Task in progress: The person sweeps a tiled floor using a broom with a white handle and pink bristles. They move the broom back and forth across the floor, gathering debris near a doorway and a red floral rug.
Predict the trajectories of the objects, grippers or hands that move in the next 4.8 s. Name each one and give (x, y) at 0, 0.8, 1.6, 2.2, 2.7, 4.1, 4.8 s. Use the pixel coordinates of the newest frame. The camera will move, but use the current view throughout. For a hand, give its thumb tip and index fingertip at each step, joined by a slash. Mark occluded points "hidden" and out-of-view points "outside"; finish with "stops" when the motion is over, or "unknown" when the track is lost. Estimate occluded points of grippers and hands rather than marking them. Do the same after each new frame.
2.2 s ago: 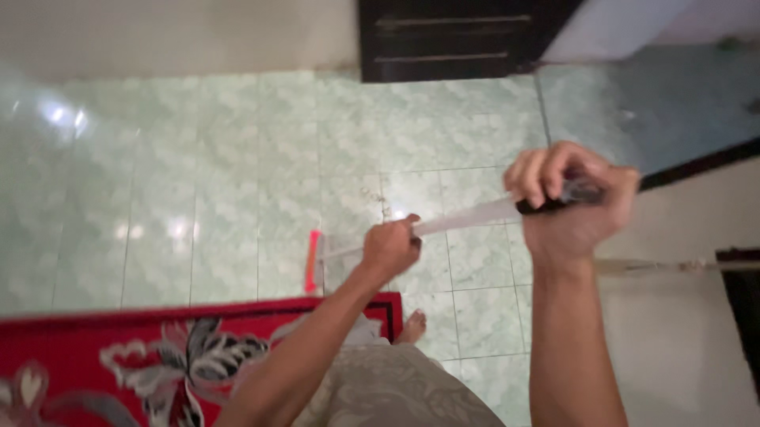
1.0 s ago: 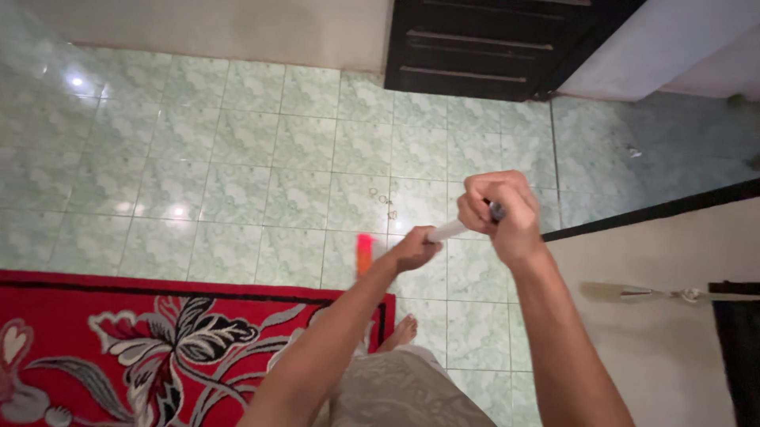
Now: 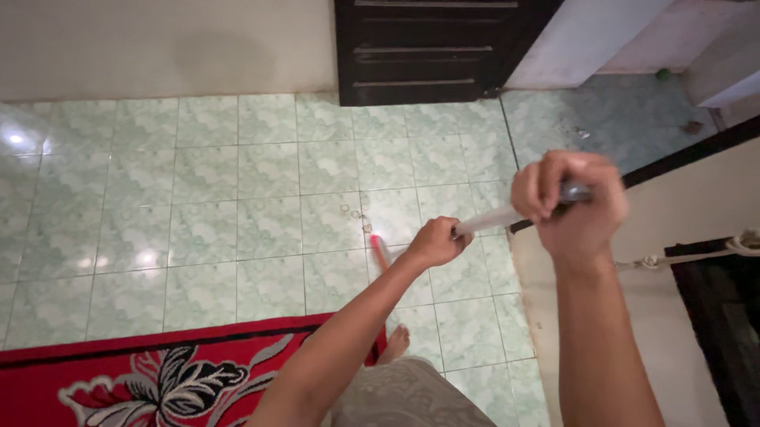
broom with white handle and pink head: (465, 228) (557, 248) (569, 226) (590, 259) (661, 289) (693, 192) (434, 198)
left hand: (471, 236)/(459, 240) (535, 260)/(522, 258) (542, 247)/(531, 243) (551, 282)/(543, 279) (613, 317)/(598, 313) (644, 210)/(637, 206) (420, 219)/(417, 209)
right hand: (583, 159)/(561, 203) outside/(718, 229) (750, 205)/(702, 235) outside/(722, 262) outside outside (522, 86)/(522, 127)

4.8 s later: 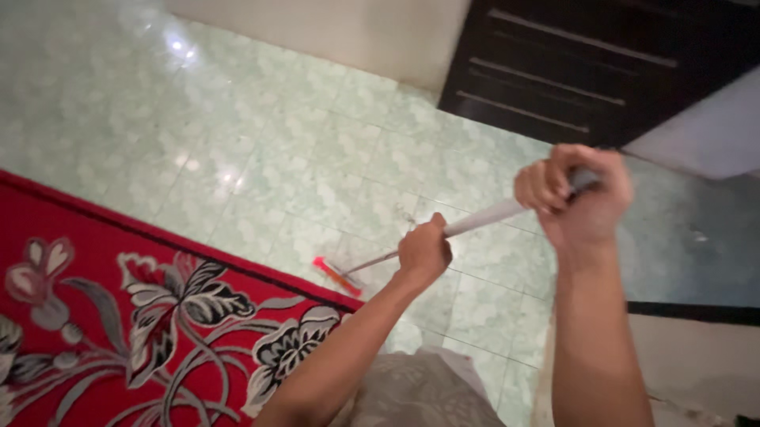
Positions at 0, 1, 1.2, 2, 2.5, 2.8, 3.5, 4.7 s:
broom with white handle and pink head: (454, 229) (433, 204) (494, 184) (603, 185) (558, 225) (585, 194) (409, 123) (455, 134)
left hand: (439, 242)/(439, 232) (439, 218)/(444, 215) (492, 205)/(497, 201) (572, 199)/(572, 205) (528, 232)/(527, 232) (560, 204)/(561, 203) (406, 156)/(405, 157) (459, 164)/(464, 164)
right hand: (585, 146)/(569, 192) (488, 126)/(486, 169) (594, 88)/(585, 138) outside (659, 159)/(669, 190) (689, 132)/(705, 164) (503, 14)/(488, 53) (492, 55)/(495, 82)

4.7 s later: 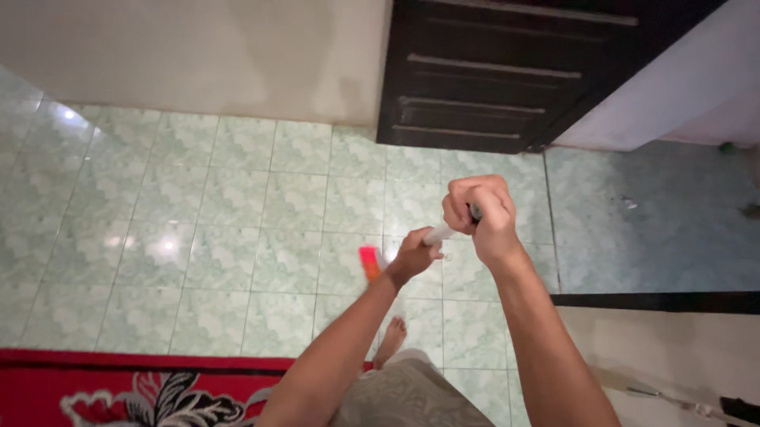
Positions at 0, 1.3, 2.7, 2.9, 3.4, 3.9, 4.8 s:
broom with white handle and pink head: (435, 236) (382, 229) (410, 217) (405, 217) (444, 191) (400, 190) (373, 145)
left hand: (439, 243)/(443, 241) (383, 246)/(388, 245) (421, 236)/(429, 235) (410, 235)/(418, 237) (445, 217)/(452, 215) (408, 209)/(413, 206) (391, 176)/(400, 171)
right hand: (468, 198)/(477, 222) (455, 155)/(445, 194) (446, 174)/(449, 197) (472, 155)/(469, 183) (508, 124)/(506, 152) (435, 126)/(439, 155) (379, 72)/(387, 95)

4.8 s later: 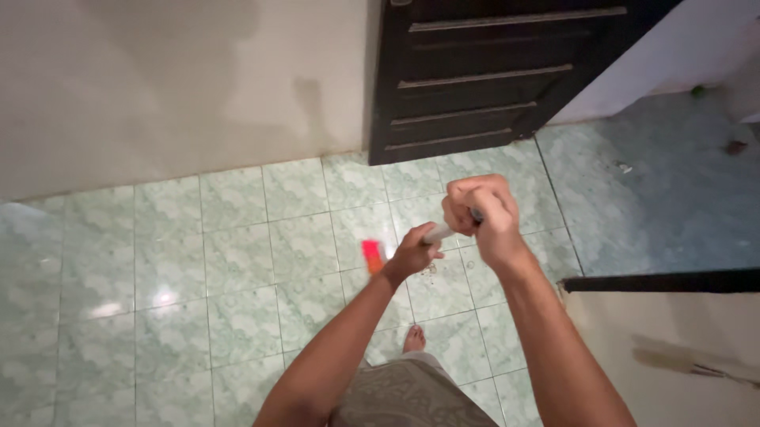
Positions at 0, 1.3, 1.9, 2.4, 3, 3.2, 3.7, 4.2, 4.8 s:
broom with white handle and pink head: (435, 235) (414, 195) (468, 151) (448, 147) (443, 122) (456, 105) (377, 97) (395, 61) (411, 62)
left hand: (440, 242)/(447, 234) (412, 218)/(418, 215) (456, 184)/(466, 182) (450, 174)/(454, 168) (454, 156)/(460, 161) (471, 145)/(475, 151) (386, 142)/(391, 145) (404, 110)/(414, 115) (419, 110)/(422, 113)
right hand: (468, 196)/(482, 218) (511, 101)/(495, 146) (578, 38)/(555, 87) (502, 63)/(495, 97) (499, 19)/(495, 53) outside/(500, 34) outside/(426, 13) outside outside

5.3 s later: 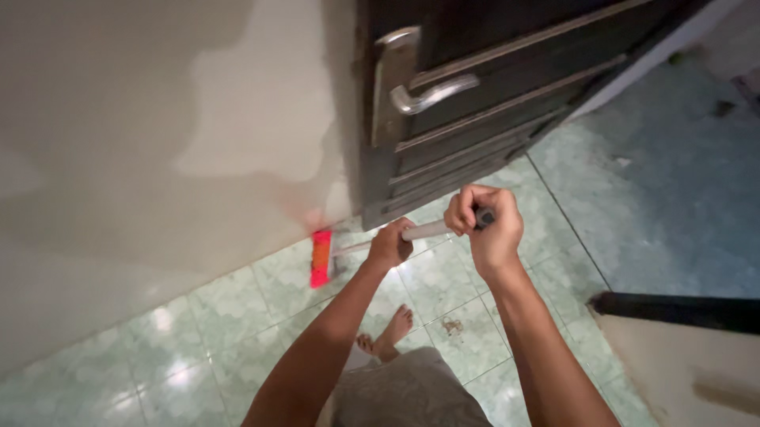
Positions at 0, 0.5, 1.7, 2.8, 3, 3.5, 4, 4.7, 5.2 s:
broom with white handle and pink head: (413, 234) (476, 229) (436, 224) (455, 258) (455, 282) (458, 388) (489, 375) (582, 84) (559, 78)
dark wooden door: (487, 97) (487, 97) (487, 97) (466, 107) (471, 110) (625, 157) (656, 196) (658, 225) (658, 225)
left hand: (406, 238)/(413, 229) (464, 248)/(466, 247) (438, 241)/(443, 242) (400, 148)/(387, 137) (409, 167)/(395, 157) (498, 284)/(481, 255) (474, 329)/(495, 316) (571, 130)/(558, 139) (545, 116)/(539, 121)
right hand: (487, 195)/(479, 223) (635, 173)/(605, 213) (498, 177)/(489, 206) (638, 250)/(584, 282) (638, 272)/(589, 304) (641, 419)/outside outside/(686, 398) outside/(656, 4) outside/(602, 17)

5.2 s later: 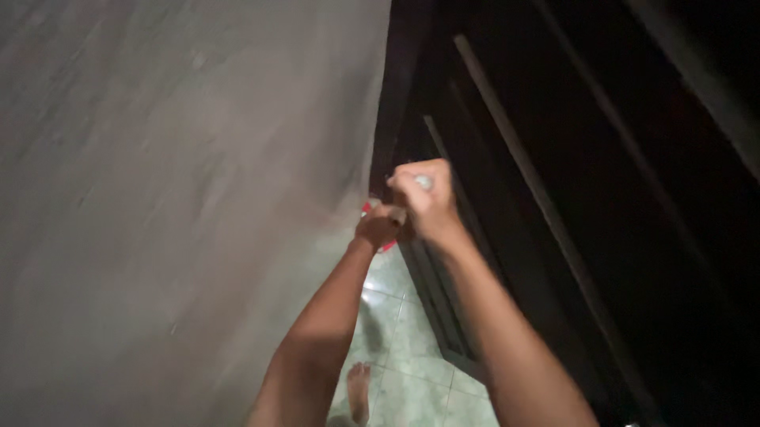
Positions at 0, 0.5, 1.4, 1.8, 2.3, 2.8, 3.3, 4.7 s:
broom with white handle and pink head: (398, 215) (428, 188) (423, 264) (405, 361) outside outside (464, 424) outside
left hand: (405, 217)/(401, 217) (430, 203)/(424, 198) (430, 257)/(420, 251) (416, 341)/(406, 334) outside/(429, 424) (400, 408)/(394, 389) (458, 388)/(461, 371) outside
right hand: (393, 180)/(404, 202) (450, 120)/(450, 161) (461, 276)/(463, 299) (450, 385)/(469, 401) outside outside outside outside

